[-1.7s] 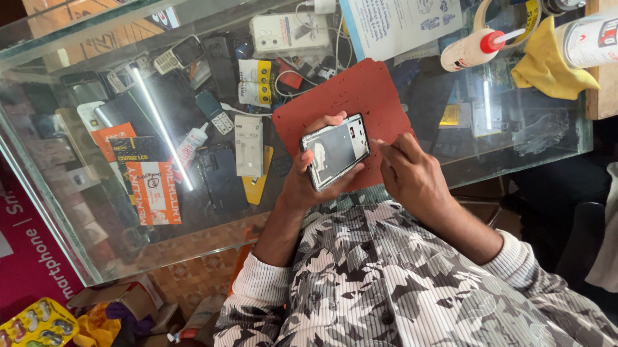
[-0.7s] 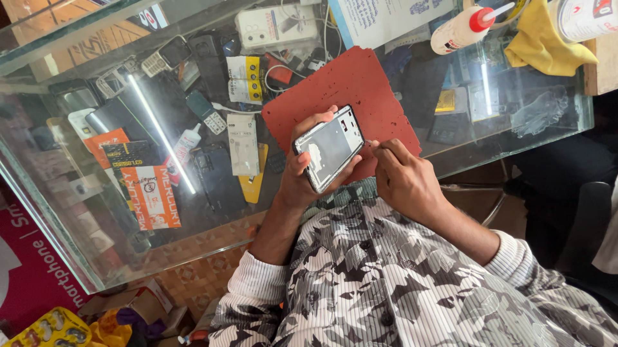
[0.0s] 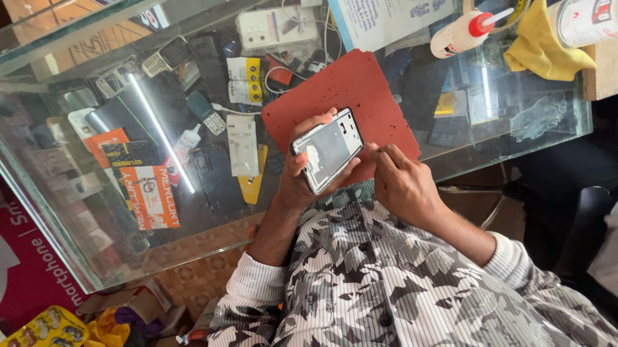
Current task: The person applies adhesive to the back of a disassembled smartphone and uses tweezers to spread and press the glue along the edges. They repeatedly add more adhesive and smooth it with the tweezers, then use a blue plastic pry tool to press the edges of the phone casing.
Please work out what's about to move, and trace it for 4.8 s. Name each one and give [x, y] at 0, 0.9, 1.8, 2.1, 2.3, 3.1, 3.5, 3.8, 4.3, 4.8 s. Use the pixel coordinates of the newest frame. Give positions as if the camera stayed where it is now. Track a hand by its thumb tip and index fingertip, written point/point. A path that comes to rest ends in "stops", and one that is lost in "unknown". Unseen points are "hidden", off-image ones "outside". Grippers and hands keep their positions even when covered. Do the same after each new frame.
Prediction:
thin metal tweezers: [372, 151] hidden hidden hidden hidden hidden hidden hidden [363, 142] [383, 150]
right hand: [379, 167]/[371, 150] [377, 164]/[370, 152] [375, 156]/[367, 136] [375, 154]/[367, 136] [374, 154]/[365, 134] [373, 151]/[364, 127] [375, 152]/[364, 128] [373, 147]/[363, 127] [370, 150]/[362, 130] [379, 145]/[372, 134]

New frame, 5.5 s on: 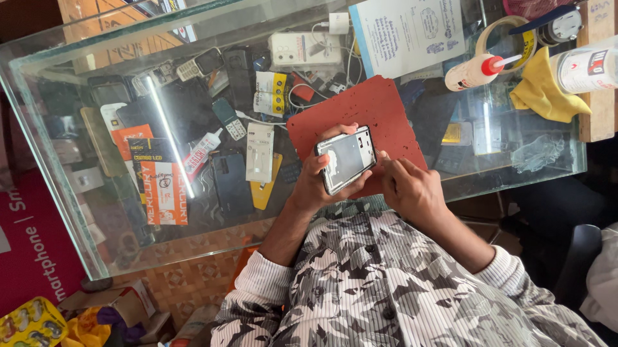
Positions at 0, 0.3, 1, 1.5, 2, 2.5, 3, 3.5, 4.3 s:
disassembled smartphone: [346, 159] [345, 159] [343, 159] [342, 158] [342, 158] [341, 160] [342, 160] [340, 160] [330, 148]
thin metal tweezers: [388, 172] [380, 164] [377, 157] [378, 160] [381, 159] [382, 158] [379, 162] [380, 158] [381, 154]
left hand: [368, 177]/[332, 154] [367, 175]/[331, 153] [366, 175]/[328, 151] [365, 175]/[326, 151] [364, 175]/[326, 154] [364, 176]/[326, 154] [363, 175]/[327, 155] [363, 178]/[326, 153] [356, 167]/[302, 125]
right hand: [388, 169]/[383, 157] [387, 168]/[379, 151] [385, 166]/[378, 144] [384, 164]/[377, 142] [380, 158]/[376, 139] [382, 160]/[375, 139] [383, 162]/[375, 140] [381, 160]/[375, 140] [379, 149]/[369, 130]

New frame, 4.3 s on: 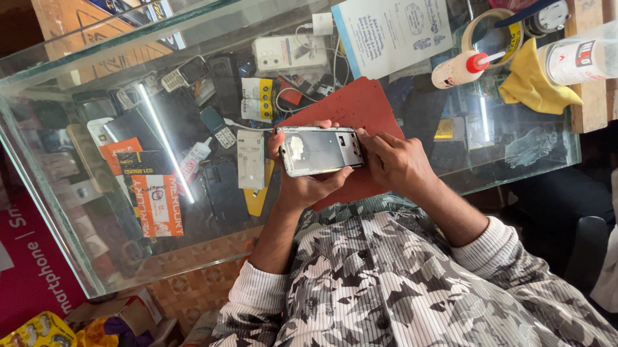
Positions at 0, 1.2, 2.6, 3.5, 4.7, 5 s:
disassembled smartphone: [321, 151] [321, 152] [320, 152] [320, 153] [325, 160] [328, 164]
left hand: [349, 169]/[290, 131] [349, 171]/[293, 131] [351, 176]/[302, 132] [349, 175]/[297, 133] [352, 179]/[304, 152] [354, 179]/[309, 159]

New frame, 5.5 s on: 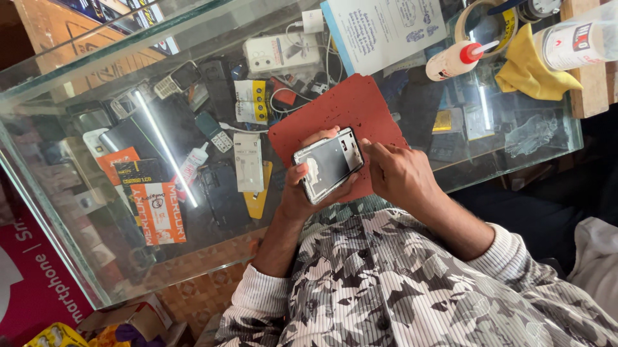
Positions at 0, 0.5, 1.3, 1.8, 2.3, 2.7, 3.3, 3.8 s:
disassembled smartphone: [328, 165] [328, 165] [316, 147] [314, 145] [312, 143] [311, 144] [324, 162] [326, 163]
thin metal tweezers: [376, 165] [376, 166] [372, 151] [371, 149] [364, 147] [363, 147] [373, 157] [372, 160]
left hand: [354, 178]/[312, 165] [354, 176]/[310, 164] [343, 167]/[276, 127] [342, 165]/[270, 124] [341, 165]/[274, 122] [339, 165]/[267, 121] [350, 177]/[307, 156] [352, 177]/[310, 163]
right hand: [374, 157]/[364, 141] [373, 161]/[363, 145] [366, 144]/[357, 128] [365, 144]/[354, 126] [365, 141]/[349, 124] [364, 144]/[349, 124] [368, 148]/[359, 133] [368, 152]/[362, 143]

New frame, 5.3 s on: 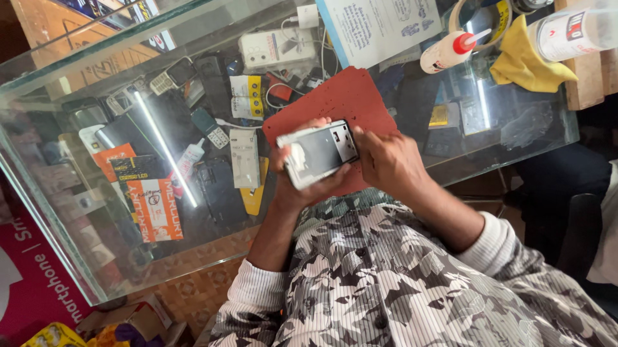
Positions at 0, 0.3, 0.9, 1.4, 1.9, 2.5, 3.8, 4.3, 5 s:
disassembled smartphone: [318, 153] [303, 125] [304, 124] [304, 124] [306, 122] [304, 119] [303, 118] [302, 117] [261, 164]
thin metal tweezers: [368, 154] [362, 137] [373, 144] [373, 143] [371, 139] [364, 134] [349, 126] [347, 125] [316, 164]
left hand: [346, 170]/[311, 138] [326, 145]/[256, 93] [325, 149]/[264, 84] [326, 149]/[265, 83] [326, 147]/[267, 80] [324, 141]/[261, 74] [321, 144]/[261, 75] [323, 142]/[262, 72] [250, 156]/[233, 115]
right hand: [364, 146]/[357, 132] [358, 132]/[350, 118] [369, 142]/[359, 128] [369, 141]/[358, 128] [368, 137]/[357, 124] [366, 134]/[353, 120] [348, 124]/[330, 107] [349, 126]/[333, 109] [310, 166]/[303, 156]

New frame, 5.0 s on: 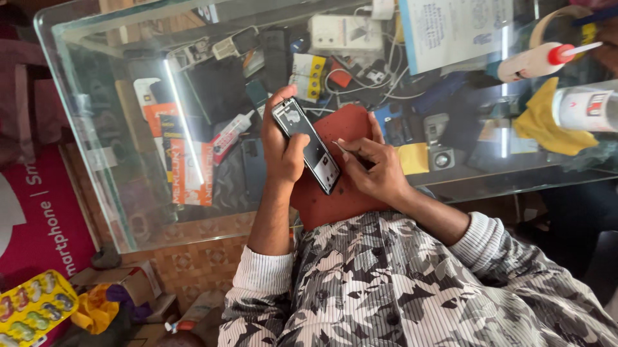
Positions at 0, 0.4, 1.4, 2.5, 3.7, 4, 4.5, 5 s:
disassembled smartphone: [306, 145] [286, 155] [290, 156] [287, 110] [292, 121] stops
thin metal tweezers: [355, 155] [344, 157] [347, 191] [338, 137] [335, 157] [330, 150] [319, 121] [301, 95]
left hand: [297, 135]/[290, 91] [279, 144]/[262, 95] [279, 139]/[257, 100] [275, 85]/[252, 39] [278, 100]/[262, 63] [279, 101]/[262, 63] [280, 98]/[261, 61] [278, 100]/[259, 58]
right hand: [350, 156]/[344, 146] [340, 158]/[335, 150] [345, 192]/[334, 181] [328, 135]/[322, 125] [326, 151]/[321, 145] [321, 143]/[324, 144] [308, 113]/[307, 114] [296, 91]/[290, 86]

